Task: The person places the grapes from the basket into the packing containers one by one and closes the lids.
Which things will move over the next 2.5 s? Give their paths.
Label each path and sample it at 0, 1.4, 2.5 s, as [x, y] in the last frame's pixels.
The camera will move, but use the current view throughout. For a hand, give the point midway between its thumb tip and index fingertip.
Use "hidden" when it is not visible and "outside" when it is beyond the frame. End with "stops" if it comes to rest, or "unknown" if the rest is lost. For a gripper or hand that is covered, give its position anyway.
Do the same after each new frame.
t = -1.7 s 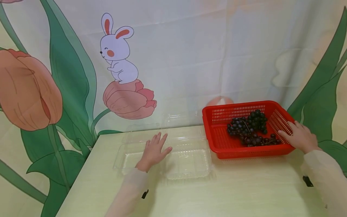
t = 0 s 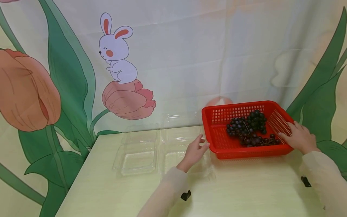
red plastic basket: [248, 130] [249, 130] [253, 137]
dark purple grape bunch: [238, 128] [239, 128] [240, 135]
left hand: [199, 135] [202, 135] [204, 141]
right hand: [266, 125] [274, 125] [279, 129]

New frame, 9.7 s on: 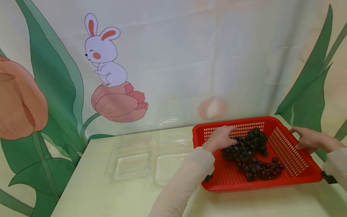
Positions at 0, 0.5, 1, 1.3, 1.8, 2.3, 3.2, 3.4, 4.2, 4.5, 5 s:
dark purple grape bunch: [236, 151] [236, 151] [236, 151] [236, 151] [238, 151] [236, 154] [235, 159] [235, 159] stops
left hand: [227, 132] [227, 133] [226, 137] [225, 139] [226, 142] [226, 146] [225, 147] [227, 146] stops

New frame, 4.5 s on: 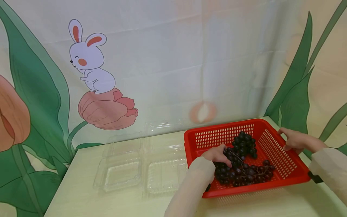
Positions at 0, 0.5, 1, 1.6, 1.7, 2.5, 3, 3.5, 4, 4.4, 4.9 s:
dark purple grape bunch: [227, 165] [227, 165] [227, 165] [226, 164] [226, 163] [228, 160] [229, 156] [230, 148] [225, 138] [218, 130] [201, 128]
left hand: [220, 151] [220, 151] [220, 150] [220, 147] [220, 147] [222, 145] [223, 143] [222, 134] [219, 127] [212, 121] [194, 119]

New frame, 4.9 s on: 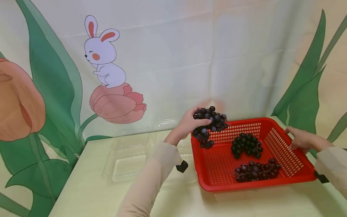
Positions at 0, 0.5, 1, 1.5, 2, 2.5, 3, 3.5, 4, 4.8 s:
dark purple grape bunch: [208, 124] [189, 131] [177, 141] [171, 154] [169, 159] [168, 161] [167, 164] stops
left hand: [202, 115] [184, 121] [173, 131] [167, 141] [166, 146] [166, 148] [164, 150] [163, 148] [161, 147] [164, 138]

